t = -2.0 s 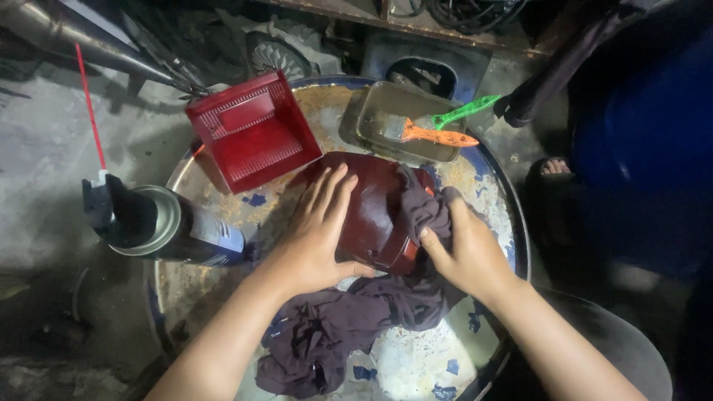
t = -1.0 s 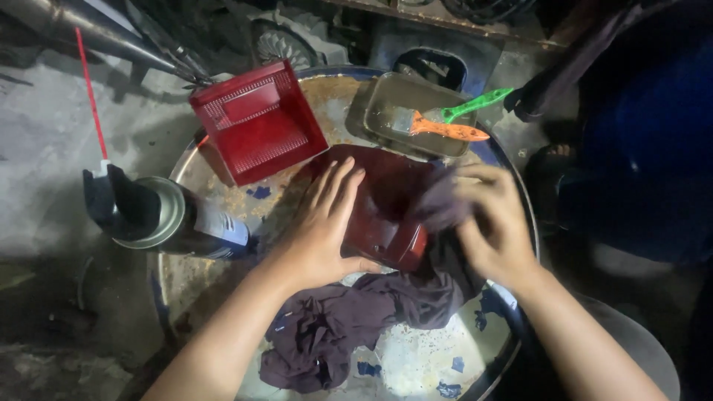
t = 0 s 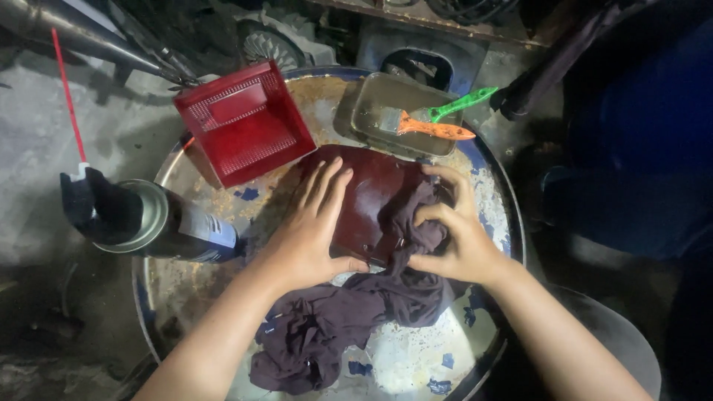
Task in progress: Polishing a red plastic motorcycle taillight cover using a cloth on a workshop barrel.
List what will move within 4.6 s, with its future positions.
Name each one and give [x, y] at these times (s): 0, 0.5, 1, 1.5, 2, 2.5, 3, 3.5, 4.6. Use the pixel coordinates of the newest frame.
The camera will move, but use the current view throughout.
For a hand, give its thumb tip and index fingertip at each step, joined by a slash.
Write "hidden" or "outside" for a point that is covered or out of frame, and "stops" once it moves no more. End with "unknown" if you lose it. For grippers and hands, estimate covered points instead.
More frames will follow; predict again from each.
left hand: [367, 267]/[350, 169] [369, 268]/[350, 170] [370, 268]/[351, 169] [369, 268]/[351, 171] [369, 269]/[351, 170] [370, 268]/[350, 170] [360, 266]/[351, 172] [359, 264]/[351, 172] [339, 264]/[352, 174]
right hand: [405, 260]/[416, 226] [402, 259]/[441, 167] [417, 260]/[435, 159] [450, 238]/[446, 185] [402, 273]/[438, 182] [409, 258]/[443, 171] [411, 206]/[435, 181] [400, 227]/[436, 172] [382, 236]/[429, 172]

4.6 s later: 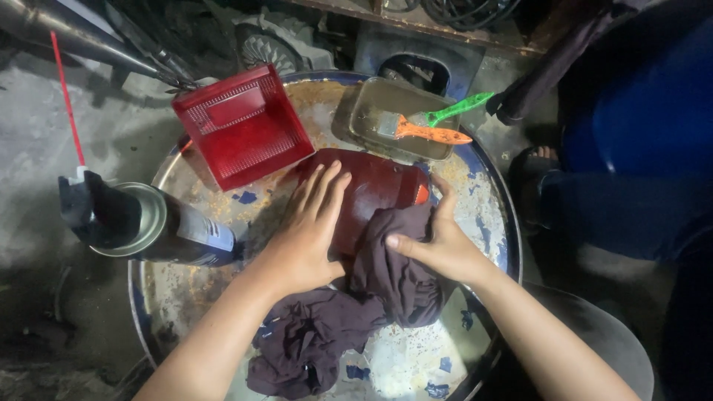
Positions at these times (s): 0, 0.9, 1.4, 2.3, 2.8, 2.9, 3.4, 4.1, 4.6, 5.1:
dark purple cloth: [354, 304] [353, 305] [354, 307] [374, 302] [352, 309] [348, 310] [351, 309] [346, 307] [339, 310] [339, 324]
left hand: [335, 267]/[348, 178] [336, 267]/[347, 178] [339, 267]/[347, 179] [366, 272]/[347, 173] [366, 273]/[344, 175] [341, 265]/[343, 177] [361, 274]/[347, 176] [330, 259]/[346, 176] [328, 257]/[345, 175] [369, 274]/[345, 172]
right hand: [379, 239]/[425, 175] [387, 257]/[424, 171] [385, 280]/[428, 172] [490, 196]/[503, 164] [406, 264]/[389, 245] [389, 294]/[375, 271] [403, 250]/[396, 202] [378, 287]/[377, 256] [371, 341]/[365, 311] [364, 344]/[357, 327]

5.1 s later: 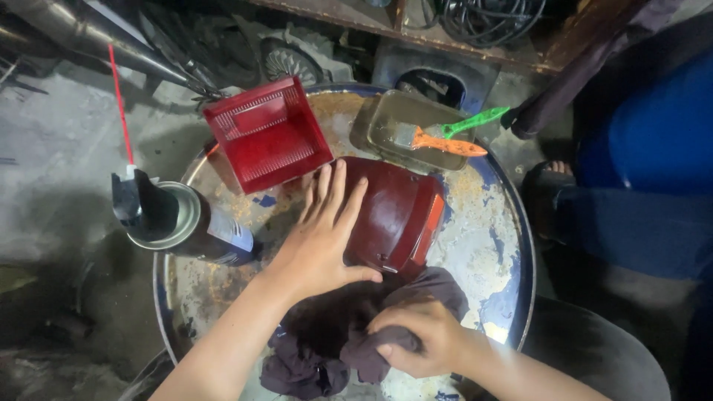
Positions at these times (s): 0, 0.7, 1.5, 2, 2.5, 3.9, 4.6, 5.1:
dark purple cloth: [354, 326] [344, 319] [353, 323] [357, 324] [356, 329] [360, 330] [343, 316] [364, 335]
left hand: [383, 279]/[364, 179] [345, 296]/[361, 273] [367, 236]/[364, 201] [378, 244]/[390, 233] [381, 247]/[391, 242] [388, 253]/[403, 245] [320, 200]/[318, 195] [392, 250]/[412, 234]
right hand: [378, 346]/[372, 330] [411, 298]/[405, 278] [383, 286]/[429, 180] [386, 280]/[428, 186] [383, 282]/[427, 188] [387, 277]/[426, 192] stops

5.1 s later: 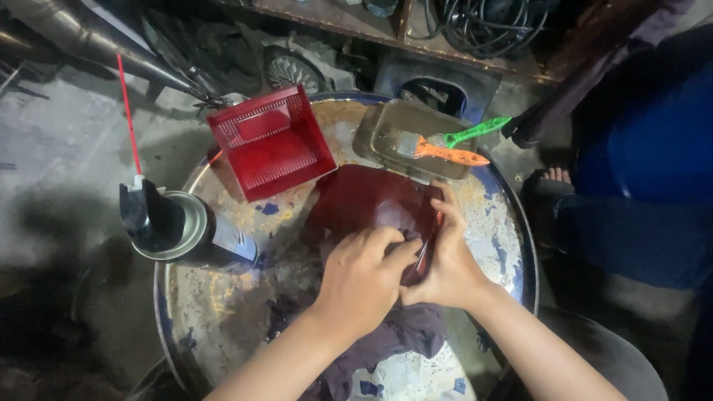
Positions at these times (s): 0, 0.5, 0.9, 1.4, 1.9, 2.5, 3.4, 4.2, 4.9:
dark red glossy taillight cover: [374, 217] [379, 222] [380, 221] [377, 219] [382, 221] [381, 222] [389, 228] [390, 228] [412, 207]
dark purple cloth: [368, 345] [345, 325] [343, 327] [357, 337] [347, 327] [355, 331] [345, 316] [351, 320] [348, 311]
left hand: [395, 259]/[415, 243] [331, 207]/[331, 199] [336, 203]/[336, 195] [389, 237]/[399, 233] [338, 205]/[341, 196] [375, 228]/[378, 215] [329, 212]/[319, 210] [354, 229]/[356, 211] [313, 198]/[314, 186]
right hand: [390, 288]/[431, 204] [385, 291]/[430, 202] [387, 294]/[430, 206] [389, 294]/[431, 207] [387, 292]/[431, 204] [388, 293]/[433, 205] [428, 301]/[454, 189] [440, 218]/[464, 194] [478, 198]/[498, 177]

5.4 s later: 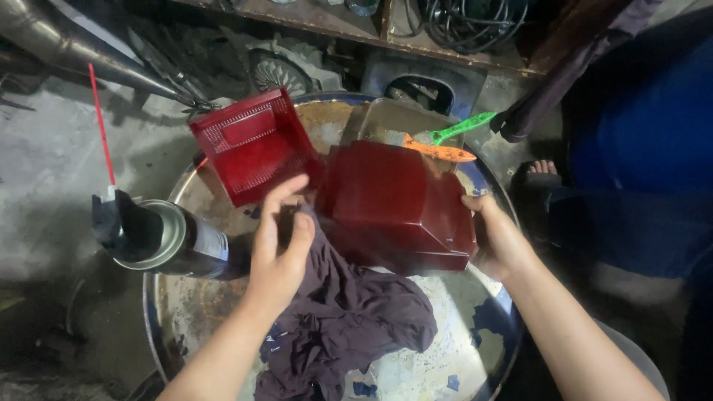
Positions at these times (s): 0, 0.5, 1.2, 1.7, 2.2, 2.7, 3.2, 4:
dark red glossy taillight cover: [396, 207] [402, 204] [389, 232] [432, 266] [448, 279] [451, 269] [453, 271] [456, 277]
dark purple cloth: [338, 314] [354, 333] [348, 335] [329, 359] [327, 365] [343, 313] [374, 343] [370, 351]
left hand: [304, 211]/[303, 179] [386, 278]/[394, 249] [365, 256]/[366, 267] [397, 292]/[369, 309] [403, 292]/[408, 288] [324, 236]/[324, 227] [420, 268]/[422, 257] [438, 278]/[432, 263]
right hand: [456, 189]/[442, 198] [460, 204]/[438, 214] [448, 233]/[440, 205] [523, 236]/[471, 183] [533, 283]/[467, 196] [533, 242]/[483, 179] [487, 238]/[491, 202] [495, 244]/[501, 213]

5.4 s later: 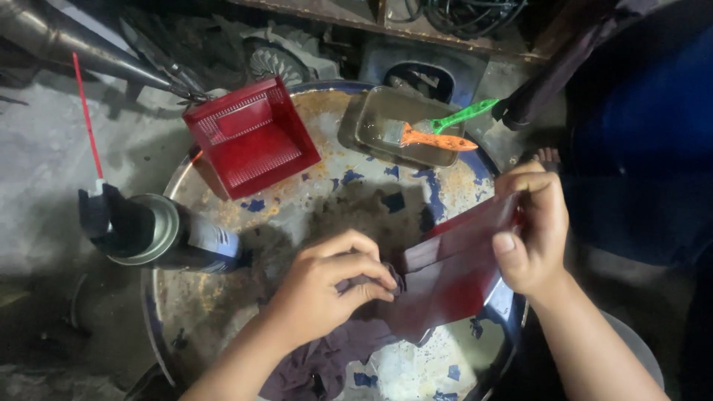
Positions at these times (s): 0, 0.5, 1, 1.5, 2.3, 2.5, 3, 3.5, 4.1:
dark red glossy taillight cover: [455, 267] [463, 270] [464, 268] [467, 266] [481, 253] [483, 254] [482, 264] [471, 270] [461, 269]
dark purple cloth: [331, 345] [348, 355] [325, 343] [345, 357] [352, 352] [344, 342] [334, 332] [342, 356] [327, 352]
left hand: [395, 292]/[391, 283] [456, 281]/[451, 269] [382, 293]/[378, 279] [439, 301]/[431, 282] [463, 307]/[452, 283] [423, 292]/[422, 277] [400, 301]/[407, 252] [449, 289]/[437, 272] [400, 300]/[414, 290]
right hand: [502, 237]/[507, 199] [504, 248]/[508, 207] [534, 241]/[528, 214] [525, 254]/[513, 225] [514, 289]/[511, 266] [540, 271]/[535, 254] [580, 230]/[555, 222] [528, 244]/[514, 231] [522, 240]/[505, 227]

